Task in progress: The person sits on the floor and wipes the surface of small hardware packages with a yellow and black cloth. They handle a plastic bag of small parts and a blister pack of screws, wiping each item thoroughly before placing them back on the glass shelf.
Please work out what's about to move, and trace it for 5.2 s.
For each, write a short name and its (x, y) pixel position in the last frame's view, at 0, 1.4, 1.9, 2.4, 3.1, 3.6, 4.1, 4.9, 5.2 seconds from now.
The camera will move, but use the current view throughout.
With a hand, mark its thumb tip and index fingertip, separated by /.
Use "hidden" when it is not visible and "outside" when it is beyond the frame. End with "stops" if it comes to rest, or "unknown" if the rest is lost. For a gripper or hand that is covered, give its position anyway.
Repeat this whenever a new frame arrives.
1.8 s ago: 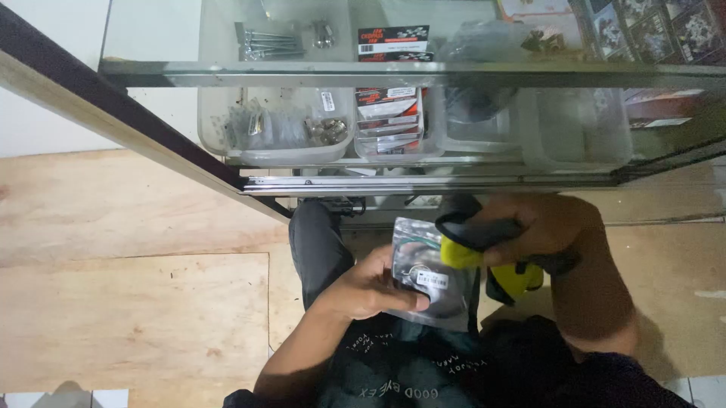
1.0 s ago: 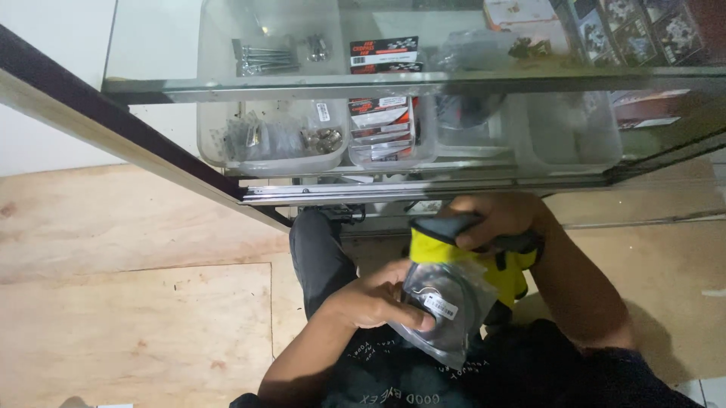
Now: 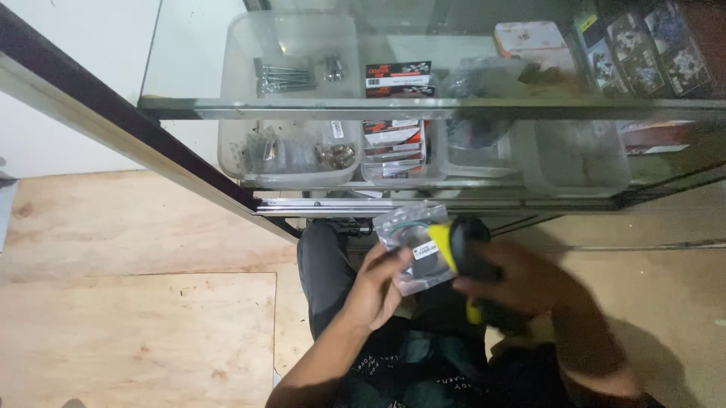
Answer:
clear plastic bag of small parts: (413, 247) (429, 234) (415, 230) (410, 233) (405, 232) (410, 247) (421, 256) (408, 255) (430, 283)
yellow and black cloth: (468, 261) (426, 275) (434, 296) (447, 290) (429, 290) (472, 272) (472, 277) (463, 275) (470, 273)
left hand: (407, 258)/(418, 230) (400, 238)/(414, 239) (409, 241)/(415, 229) (404, 237)/(413, 230) (400, 241)/(407, 230) (408, 253)/(414, 245) (433, 270)/(433, 246) (422, 268)/(418, 246) (435, 295)/(444, 283)
right hand: (464, 292)/(456, 270) (422, 307)/(412, 289) (435, 320)/(426, 293) (444, 298)/(432, 290) (424, 310)/(427, 306) (477, 260)/(469, 256) (474, 260)/(464, 259) (460, 267)/(458, 270) (458, 271)/(451, 252)

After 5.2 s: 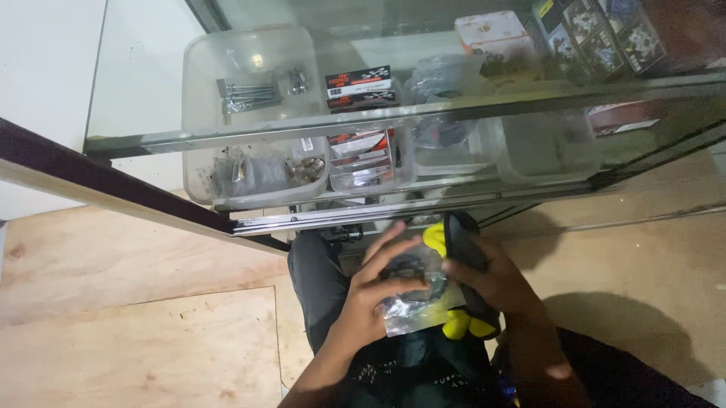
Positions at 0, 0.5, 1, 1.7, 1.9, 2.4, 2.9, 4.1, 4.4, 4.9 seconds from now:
clear plastic bag of small parts: (417, 288) (384, 254) (385, 255) (395, 251) (388, 256) (389, 254) (389, 256) (383, 266) (390, 261) (388, 255)
yellow and black cloth: (463, 272) (438, 271) (443, 274) (417, 303) (445, 277) (438, 279) (433, 275) (420, 285) (440, 280) (452, 281)
left hand: (424, 299)/(431, 287) (371, 283)/(380, 212) (349, 252)/(367, 212) (360, 258)/(380, 218) (361, 260)/(377, 220) (357, 257)/(380, 219) (344, 259)/(389, 228) (332, 268)/(403, 231) (418, 277)/(406, 232) (400, 275)/(387, 224)
right hand: (450, 271)/(443, 251) (421, 279)/(426, 257) (424, 269)/(430, 279) (417, 340)/(420, 323) (439, 288)/(434, 266) (431, 293)/(422, 265) (424, 299)/(415, 266) (408, 302)/(399, 276) (420, 287)/(418, 267) (444, 298)/(440, 271)

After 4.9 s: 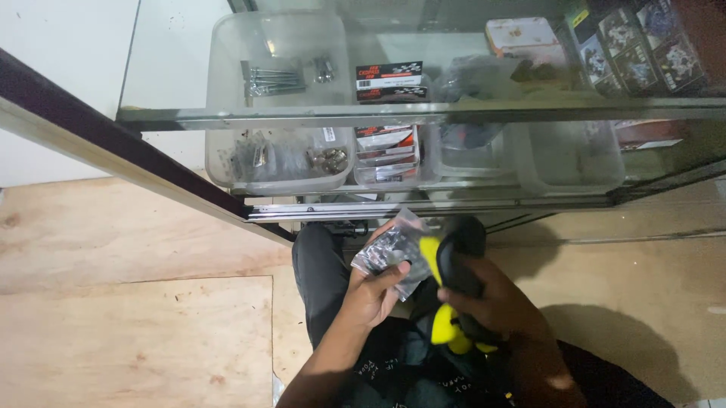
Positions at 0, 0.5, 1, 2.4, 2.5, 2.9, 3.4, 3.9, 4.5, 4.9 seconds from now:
clear plastic bag of small parts: (396, 254) (395, 252) (402, 270) (399, 259) (407, 264) (383, 250) (409, 256) (405, 264) (382, 245) (398, 245)
yellow and black cloth: (456, 283) (452, 294) (428, 274) (457, 283) (462, 279) (440, 302) (452, 277) (451, 270) (442, 279) (444, 266)
left hand: (407, 275)/(397, 222) (402, 272)/(391, 223) (408, 281)/(419, 242) (417, 272)/(417, 242) (421, 276)/(425, 247) (399, 262)/(393, 232) (414, 276)/(416, 258) (414, 280)/(416, 273) (390, 250)/(394, 238) (394, 254)/(398, 237)
right hand: (447, 301)/(443, 273) (447, 311)/(444, 280) (426, 301)/(422, 269) (450, 281)/(441, 253) (453, 278)/(444, 256) (430, 295)/(421, 280) (438, 263)/(437, 259) (442, 274)/(440, 256) (435, 290)/(430, 273) (428, 267)/(431, 247)

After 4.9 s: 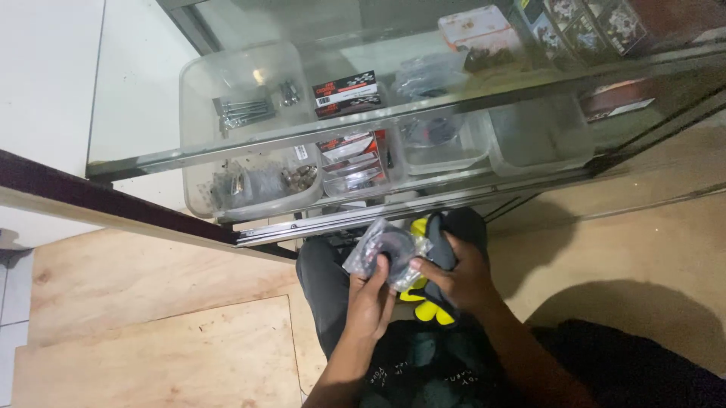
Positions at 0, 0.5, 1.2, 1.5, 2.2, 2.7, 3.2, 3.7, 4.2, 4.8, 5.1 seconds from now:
clear plastic bag of small parts: (386, 252) (399, 264) (395, 267) (382, 262) (386, 263) (378, 267) (373, 260) (368, 266) (370, 266) (382, 258) (386, 257)
yellow and black cloth: (437, 266) (457, 240) (435, 259) (437, 278) (440, 277) (417, 301) (400, 307) (407, 288) (416, 272) (388, 292) (389, 285)
left hand: (382, 261)/(386, 244) (408, 277)/(407, 261) (408, 279)/(406, 262) (394, 273)/(388, 253) (403, 278)/(398, 261) (336, 251)/(381, 224) (329, 257)/(361, 217) (317, 266)/(352, 230) (321, 270)/(358, 230) (328, 271)/(389, 225) (332, 267)/(396, 226)
right hand: (420, 269)/(422, 249) (439, 256)/(447, 246) (430, 274)/(424, 242) (429, 284)/(424, 254) (421, 278)/(431, 282) (415, 316)/(404, 301) (412, 338)/(403, 306) (410, 318)/(408, 284) (413, 308)/(414, 260) (400, 326)/(385, 290) (398, 318)/(395, 282)

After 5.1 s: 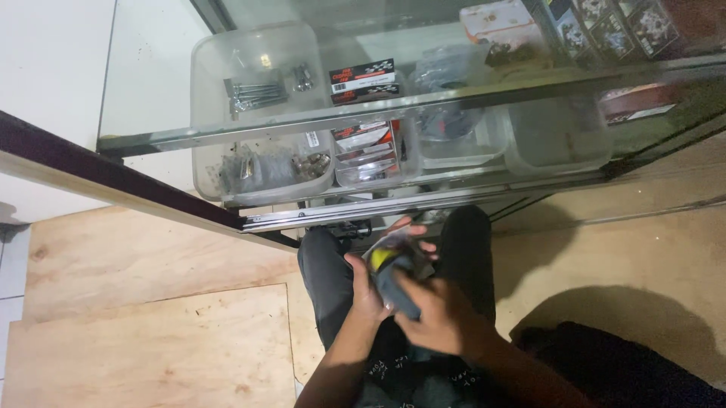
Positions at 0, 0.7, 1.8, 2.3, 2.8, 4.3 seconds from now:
clear plastic bag of small parts: (397, 249) (404, 256) (395, 282) (395, 266) (397, 272) (379, 258)
yellow and black cloth: (395, 279) (393, 280) (406, 271) (407, 289) (422, 267) (428, 296)
left hand: (343, 257)/(408, 219) (343, 273)/(428, 232) (350, 240)/(432, 244) (342, 232)/(422, 233) (347, 230)/(414, 231) (319, 228)/(391, 213)
right hand: (402, 312)/(401, 276) (401, 314)/(384, 282) (418, 303)/(401, 268) (427, 328)/(400, 303) (429, 306)/(420, 273) (440, 328)/(423, 298)

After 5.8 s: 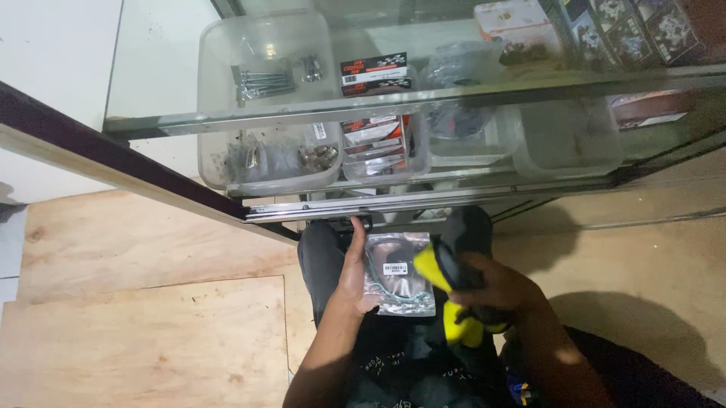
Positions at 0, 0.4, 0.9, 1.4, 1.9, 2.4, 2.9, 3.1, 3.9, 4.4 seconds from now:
clear plastic bag of small parts: (398, 273) (397, 273) (399, 262) (426, 269) (423, 264) (422, 247) (406, 237) stops
yellow and black cloth: (456, 286) (455, 288) (471, 287) (473, 291) (465, 281) (467, 271) (452, 272) (447, 272) (445, 273) (454, 273)
left hand: (350, 217)/(409, 236) (352, 219)/(406, 233) (415, 265)/(397, 229) (429, 293)/(428, 282) (433, 296)/(437, 287) (420, 277)/(423, 252) (408, 263)/(409, 250) stops
right hand: (454, 314)/(451, 284) (448, 311)/(443, 281) (456, 272)/(464, 258) (473, 265)/(465, 261) (452, 281)/(450, 248) (447, 272)/(456, 236) (451, 296)/(443, 283) (441, 295)/(444, 288) (444, 293)/(438, 262) (450, 293)/(450, 264)

